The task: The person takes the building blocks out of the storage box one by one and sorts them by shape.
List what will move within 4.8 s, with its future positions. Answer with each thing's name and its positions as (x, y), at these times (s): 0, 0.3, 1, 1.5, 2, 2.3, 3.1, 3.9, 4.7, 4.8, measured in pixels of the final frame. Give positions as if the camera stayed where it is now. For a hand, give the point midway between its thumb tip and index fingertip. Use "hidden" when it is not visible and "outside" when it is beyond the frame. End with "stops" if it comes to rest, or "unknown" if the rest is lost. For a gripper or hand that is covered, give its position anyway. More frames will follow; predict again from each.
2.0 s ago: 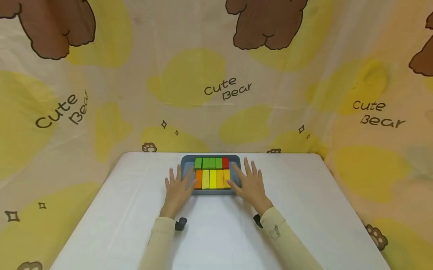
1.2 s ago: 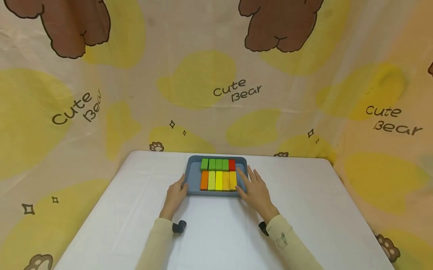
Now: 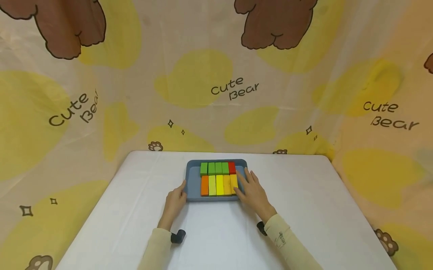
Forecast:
golden yellow long block: (234, 184) (234, 184) (234, 184) (231, 189) (231, 188) (232, 188) (232, 188) (232, 185) (254, 171) (257, 171)
right hand: (233, 181) (232, 182) (230, 186) (229, 187) (229, 188) (230, 189) (229, 190) (229, 187) (250, 171) (253, 171)

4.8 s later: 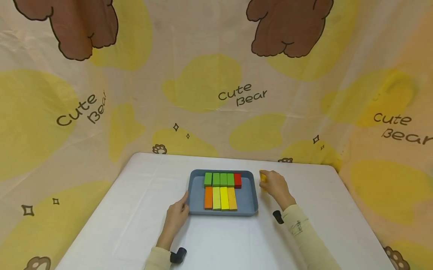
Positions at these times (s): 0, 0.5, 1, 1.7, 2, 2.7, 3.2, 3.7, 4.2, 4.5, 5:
golden yellow long block: (264, 179) (268, 183) (269, 186) stops
right hand: (258, 178) (263, 182) (264, 186) (264, 186) (264, 185) (244, 185) (235, 191) (230, 196) (229, 196) stops

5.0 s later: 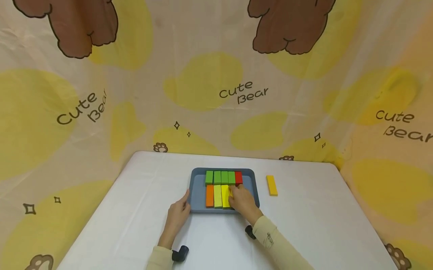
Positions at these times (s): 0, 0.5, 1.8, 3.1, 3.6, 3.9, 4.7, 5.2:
golden yellow long block: (231, 194) (231, 193) (234, 193) (279, 182) (280, 184) stops
right hand: (227, 194) (228, 194) (230, 194) (275, 182) (276, 185) (276, 186) (275, 185) (273, 178)

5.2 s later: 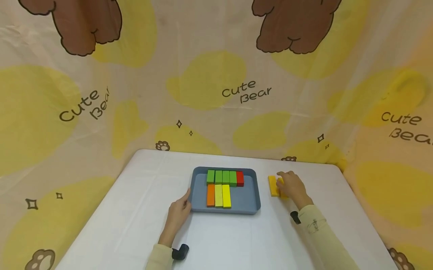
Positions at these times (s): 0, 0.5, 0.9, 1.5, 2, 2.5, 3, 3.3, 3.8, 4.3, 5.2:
bright yellow long block: (227, 196) (227, 196) (227, 196) (226, 194) (225, 195) (224, 194) (224, 195) (224, 195) (232, 188) (259, 175) (290, 181)
right hand: (275, 179) (251, 180) (232, 187) (222, 194) (221, 194) (220, 195) (220, 197) (220, 198) (227, 190) (255, 175) (286, 181)

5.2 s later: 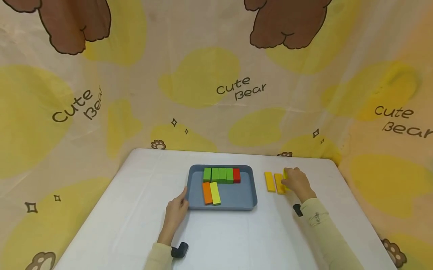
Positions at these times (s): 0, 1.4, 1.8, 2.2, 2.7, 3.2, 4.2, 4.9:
right hand: (282, 177) (285, 182) (285, 181) (278, 173) (253, 172) (223, 182) (209, 190) (208, 193)

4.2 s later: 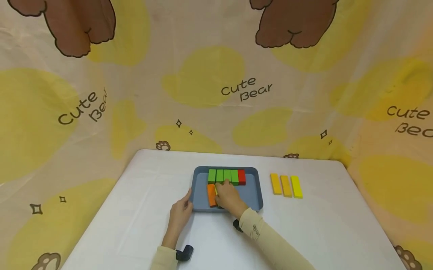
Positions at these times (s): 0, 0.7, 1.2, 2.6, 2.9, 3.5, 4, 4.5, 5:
pale yellow long block: (218, 191) (217, 192) (217, 192) (271, 175) (294, 177) (306, 185) stops
right hand: (214, 192) (213, 196) (213, 197) (266, 174) (288, 177) (303, 186) stops

